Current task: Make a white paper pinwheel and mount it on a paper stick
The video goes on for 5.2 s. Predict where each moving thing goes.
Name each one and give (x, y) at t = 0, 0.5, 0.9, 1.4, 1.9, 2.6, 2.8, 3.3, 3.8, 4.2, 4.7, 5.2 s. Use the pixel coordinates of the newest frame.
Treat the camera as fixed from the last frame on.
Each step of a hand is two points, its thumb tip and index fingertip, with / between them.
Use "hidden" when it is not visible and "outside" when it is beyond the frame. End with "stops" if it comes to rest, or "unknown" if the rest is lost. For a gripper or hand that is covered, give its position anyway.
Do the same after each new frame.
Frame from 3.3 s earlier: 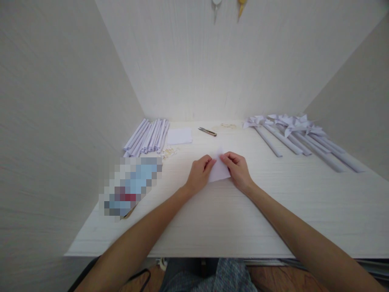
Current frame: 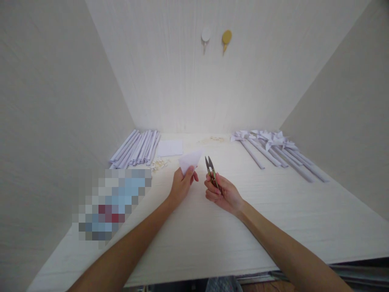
metal thread snips: (211, 172) (211, 171) (210, 169) (209, 169) (208, 174) (203, 177) stops
left hand: (195, 164)/(198, 174) (194, 163)/(194, 177) (194, 164)/(194, 178) (194, 164)/(194, 176) (195, 165)/(194, 175) (192, 165)/(192, 167) (194, 165)/(194, 164) stops
right hand: (215, 172)/(209, 180) (213, 172)/(207, 177) (211, 174)/(209, 174) (210, 176)/(209, 174) (211, 172)/(204, 174) (203, 175)/(198, 181) stops

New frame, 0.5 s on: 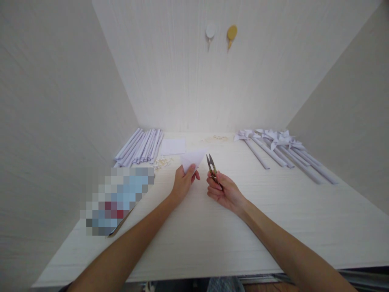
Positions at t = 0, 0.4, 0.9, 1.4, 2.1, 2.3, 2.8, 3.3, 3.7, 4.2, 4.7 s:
metal thread snips: (213, 170) (212, 168) (211, 169) (210, 173) (206, 176) stops
left hand: (196, 162)/(197, 176) (196, 163)/(197, 177) (196, 163)/(196, 175) (197, 164)/(196, 174) (195, 164)/(194, 167) (196, 164)/(197, 163) stops
right hand: (216, 171)/(210, 177) (213, 173)/(212, 174) (213, 175)/(212, 173) (213, 172)/(206, 173) (206, 175)/(200, 180) stops

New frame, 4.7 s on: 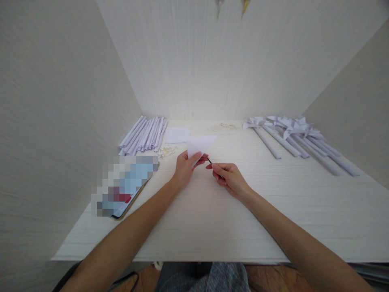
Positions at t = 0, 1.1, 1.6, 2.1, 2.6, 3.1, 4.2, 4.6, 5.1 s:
white square paper sheet: (199, 145) (202, 152) (203, 153) (204, 154) (204, 156) (205, 157) (201, 147) (213, 160) (214, 162)
metal thread snips: (213, 166) (216, 171) (216, 170) (217, 172) (216, 173) (216, 173) (232, 155) (238, 156) (236, 157)
left hand: (204, 153)/(203, 154) (205, 160)/(206, 159) (205, 160)/(206, 160) (205, 162)/(208, 160) (204, 164)/(207, 161) (204, 165)/(206, 162) (205, 154)/(205, 159) (210, 162)/(214, 168) (211, 162)/(218, 161)
right hand: (210, 165)/(207, 170) (213, 170)/(210, 176) (213, 170)/(210, 176) (213, 172)/(211, 177) (213, 174)/(211, 180) (213, 175)/(211, 180) (223, 157)/(226, 161) (228, 153)/(228, 158) (223, 156)/(224, 159)

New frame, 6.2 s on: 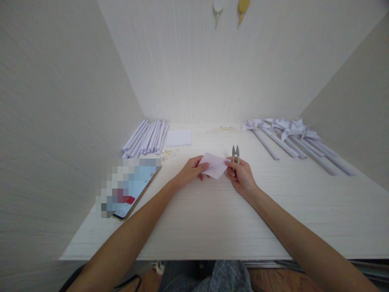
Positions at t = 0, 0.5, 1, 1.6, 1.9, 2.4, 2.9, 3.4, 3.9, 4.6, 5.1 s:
white square paper sheet: (213, 165) (211, 167) (212, 168) (212, 169) (211, 169) (210, 168) (211, 167) (205, 159) stops
metal thread snips: (236, 157) (236, 158) (236, 158) (236, 157) (235, 157) (235, 157) (236, 156) (227, 157) (220, 166) stops
left hand: (213, 164)/(213, 164) (209, 168)/(208, 160) (209, 170)/(209, 159) (211, 171)/(210, 160) (211, 170)/(208, 159) (211, 167)/(208, 159) (210, 165)/(209, 160) (205, 159)/(203, 154) (208, 160)/(205, 156) stops
right hand: (224, 162)/(228, 161) (224, 158)/(227, 162) (223, 158)/(227, 162) (222, 159)/(226, 163) (222, 159)/(226, 163) (222, 159)/(224, 162) (223, 158)/(225, 161) (226, 159)/(223, 157) (215, 167)/(214, 167) stops

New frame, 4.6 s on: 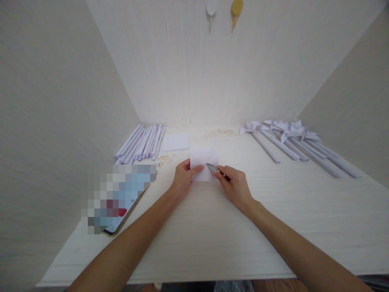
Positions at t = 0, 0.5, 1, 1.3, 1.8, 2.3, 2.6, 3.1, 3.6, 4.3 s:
white square paper sheet: (204, 164) (204, 165) (204, 165) (205, 166) (204, 165) (206, 167) (209, 168) (211, 165) (213, 162) (205, 179)
metal thread snips: (218, 172) (218, 171) (219, 169) (229, 162) (229, 165) (225, 167) (227, 164) (229, 164) (233, 162) (222, 167)
left hand: (206, 166)/(203, 162) (206, 166)/(203, 161) (206, 166)/(202, 161) (206, 166)/(203, 161) (202, 164)/(199, 161) (202, 166)/(199, 161) (205, 166)/(200, 161) (204, 164)/(200, 159) (200, 163)/(196, 157) (205, 167)/(202, 168)
right hand: (214, 173)/(213, 177) (214, 172)/(212, 176) (215, 170)/(214, 172) (226, 158)/(224, 162) (225, 161)/(225, 162) (221, 164)/(217, 164) (224, 161)/(220, 161) (227, 159)/(222, 161) (231, 157)/(226, 158) (219, 167)/(215, 168)

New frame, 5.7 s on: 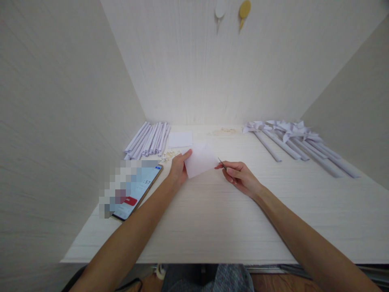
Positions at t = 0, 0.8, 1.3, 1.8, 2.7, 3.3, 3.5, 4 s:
white square paper sheet: (201, 161) (211, 160) (213, 165) (210, 185) (211, 170) (220, 157) (216, 164) (212, 175)
metal thread snips: (226, 166) (224, 164) (230, 166) (225, 180) (230, 167) (242, 159) (238, 163) (231, 168)
left hand: (193, 150)/(193, 151) (206, 158)/(205, 160) (199, 161)/(193, 168) (208, 167)/(204, 174) (208, 169)/(206, 169) (190, 151)/(183, 162) (189, 146)/(188, 163) (211, 175)/(210, 172)
right hand: (226, 170)/(217, 168) (223, 167)/(219, 164) (233, 165)/(224, 166) (226, 183)/(218, 183) (230, 167)/(224, 168) (241, 160)/(236, 160) (239, 163)/(231, 165) (231, 168)/(224, 168)

